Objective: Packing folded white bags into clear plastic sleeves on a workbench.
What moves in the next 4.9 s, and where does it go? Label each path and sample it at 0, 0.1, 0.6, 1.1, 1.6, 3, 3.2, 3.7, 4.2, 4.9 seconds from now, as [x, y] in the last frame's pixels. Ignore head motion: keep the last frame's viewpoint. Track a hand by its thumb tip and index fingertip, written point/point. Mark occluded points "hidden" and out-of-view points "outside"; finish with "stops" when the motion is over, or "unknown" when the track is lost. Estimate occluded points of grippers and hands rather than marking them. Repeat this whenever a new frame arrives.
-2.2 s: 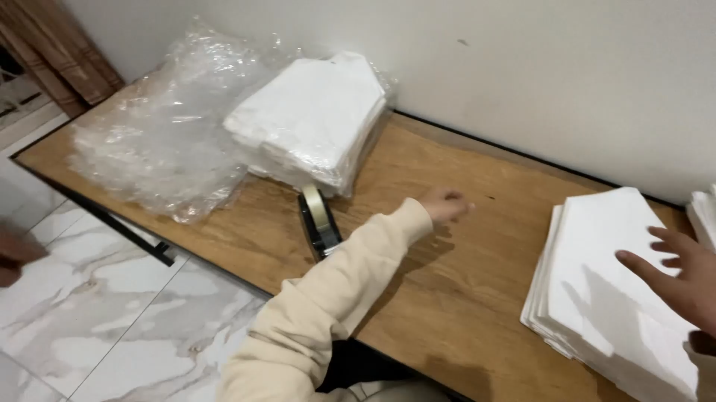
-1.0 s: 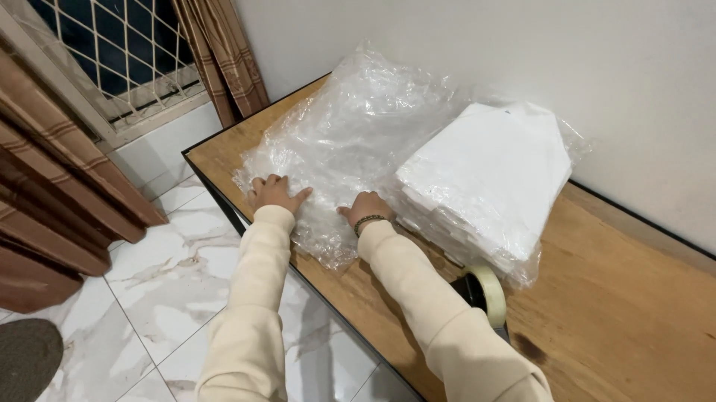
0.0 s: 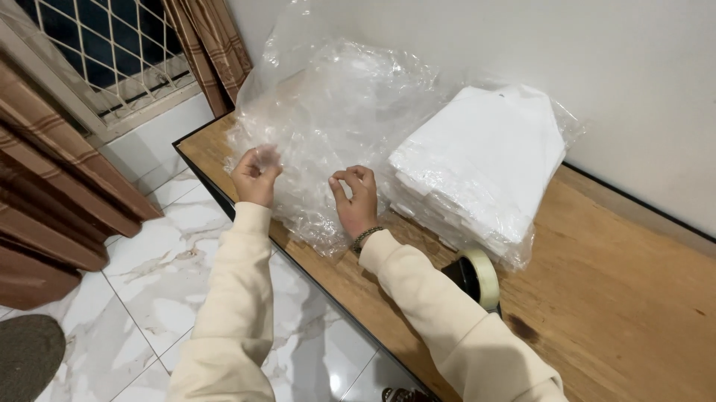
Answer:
clear plastic sleeve: [313, 106] [305, 107] [322, 122] [337, 132] [353, 128] [696, 242] outside outside [645, 315] outside
left hand: [282, 169]/[274, 147] [277, 176]/[270, 167] [300, 207]/[285, 170] [306, 218]/[304, 187] [309, 219]/[310, 196] [523, 238]/[522, 186] [692, 336]/[714, 329] [601, 327]/[592, 310] [540, 312]/[535, 292] outside
right hand: [333, 181]/[334, 180] [330, 180]/[331, 179] [314, 165]/[325, 173] [339, 170]/[360, 167] [395, 131]/[410, 129] outside outside outside outside outside

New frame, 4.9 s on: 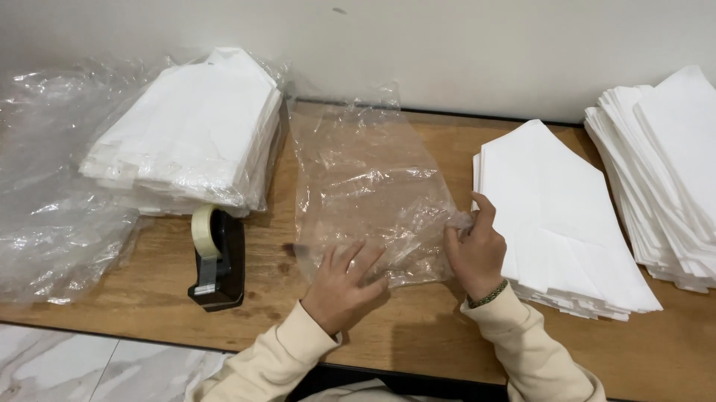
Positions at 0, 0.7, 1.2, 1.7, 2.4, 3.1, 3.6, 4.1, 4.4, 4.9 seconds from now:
clear plastic sleeve: [367, 190] [370, 195] [373, 200] [389, 185] [384, 179] [366, 166] [360, 155] [362, 166] [366, 169] [368, 183]
left hand: [389, 289]/[380, 279] [321, 264]/[338, 247] [399, 273]/[400, 272] [373, 226]/[363, 203] [380, 166]/[373, 156] [346, 168]/[317, 157] [357, 194]/[344, 179] [394, 218]/[370, 205] [404, 238]/[398, 225] [382, 275]/[387, 268]
right hand: [457, 226]/[474, 198] [377, 256]/[385, 225] [399, 238]/[414, 217] [412, 237]/[426, 233] [414, 239]/[423, 232] [375, 199]/[384, 171] [380, 177]/[400, 126] [398, 237]/[388, 180] [406, 262]/[420, 256] [421, 240]/[424, 222]

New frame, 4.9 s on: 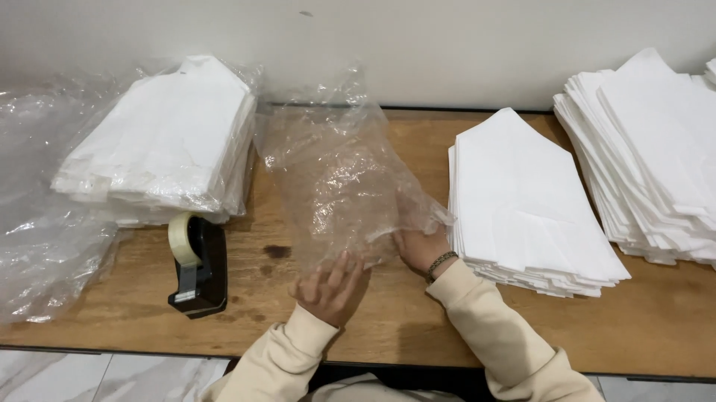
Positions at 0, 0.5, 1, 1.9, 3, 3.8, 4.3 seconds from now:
clear plastic sleeve: [339, 179] [342, 168] [346, 165] [360, 165] stops
folded white bag: [528, 197] [528, 197] [528, 197] [528, 197] [539, 199] [481, 199] [470, 197]
left hand: [356, 267]/[359, 259] [308, 209]/[323, 191] [315, 232]/[331, 229] [332, 253]/[334, 208] [339, 254]/[337, 210] [344, 248]/[338, 210] [343, 247]/[335, 209]
right hand: [396, 231]/[399, 215] [378, 216]/[376, 183] [384, 203]/[404, 192] [569, 240]/[574, 230] [631, 245]/[639, 246] [520, 259]/[511, 241] [471, 275]/[475, 252]

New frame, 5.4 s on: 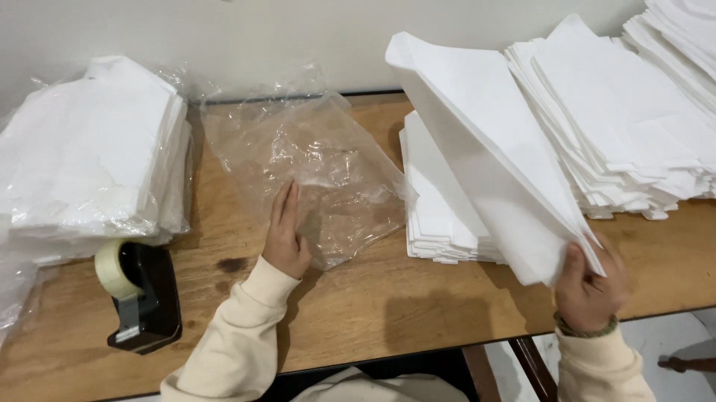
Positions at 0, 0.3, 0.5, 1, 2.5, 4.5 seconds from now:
clear plastic sleeve: [304, 168] [276, 142] [310, 160] [302, 167] [303, 168] [297, 170]
folded white bag: [498, 162] [483, 232] [486, 291] [479, 253] [287, 141] [278, 178]
left hand: [292, 236]/[295, 185] [307, 226]/[295, 166] [294, 226]/[298, 163] [290, 243]/[299, 181] [308, 260]/[313, 228] [365, 193]/[361, 167]
right hand: [574, 248]/[573, 242] [649, 300]/[647, 287] [649, 312]/[634, 303] [585, 276]/[580, 264] [332, 207]/[325, 186] [321, 228]/[306, 216]

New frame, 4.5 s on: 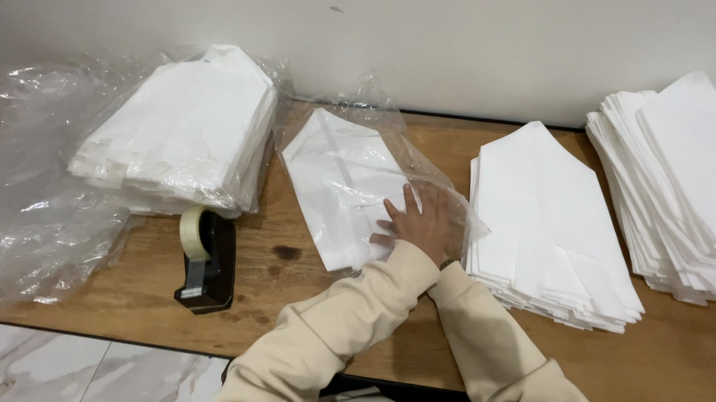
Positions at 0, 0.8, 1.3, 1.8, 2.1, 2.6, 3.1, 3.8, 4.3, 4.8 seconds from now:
clear plastic sleeve: [369, 184] [368, 193] [358, 194] [353, 194] [361, 192] [363, 188] [367, 186] [373, 183] [376, 184] [382, 191]
folded white bag: [347, 188] [360, 180] [352, 179] [342, 172] [346, 173] [347, 173] [349, 174] [354, 176] [356, 177] [363, 182]
left hand: [431, 221]/[433, 194] [391, 294]/[391, 261] [311, 285]/[311, 282] [342, 304]/[334, 308] [339, 284]/[342, 271] [345, 254]/[359, 239] [341, 270]/[357, 246] [340, 262]/[360, 248] [350, 273]/[362, 251] [351, 274]/[364, 253]
right hand: [379, 246]/[366, 229] [379, 247]/[378, 221] [375, 236]/[391, 190] [378, 230]/[406, 176] [397, 223]/[407, 187] [378, 233]/[397, 197] [399, 215]/[403, 190] [406, 234]/[403, 214] [412, 224]/[417, 207] [441, 292]/[443, 275]

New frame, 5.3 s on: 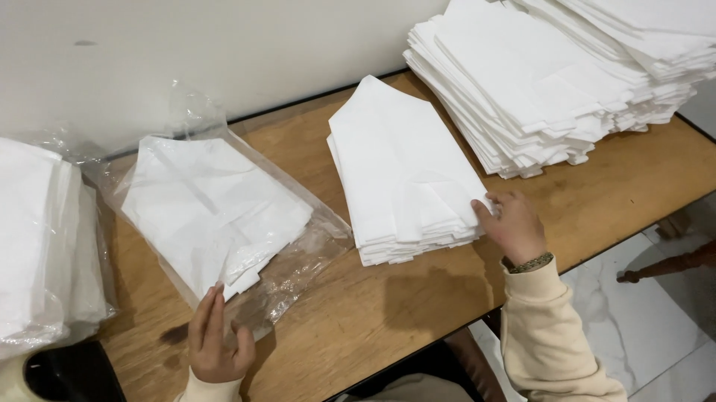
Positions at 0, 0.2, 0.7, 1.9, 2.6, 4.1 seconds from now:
folded white bag: [403, 160] [403, 160] [403, 159] [418, 166] [373, 177] [399, 163]
right hand: [475, 202]/[487, 198] [468, 205]/[497, 205] [463, 211]/[491, 210] [495, 196]/[506, 193] [425, 242]/[409, 246] [448, 217]/[447, 225]

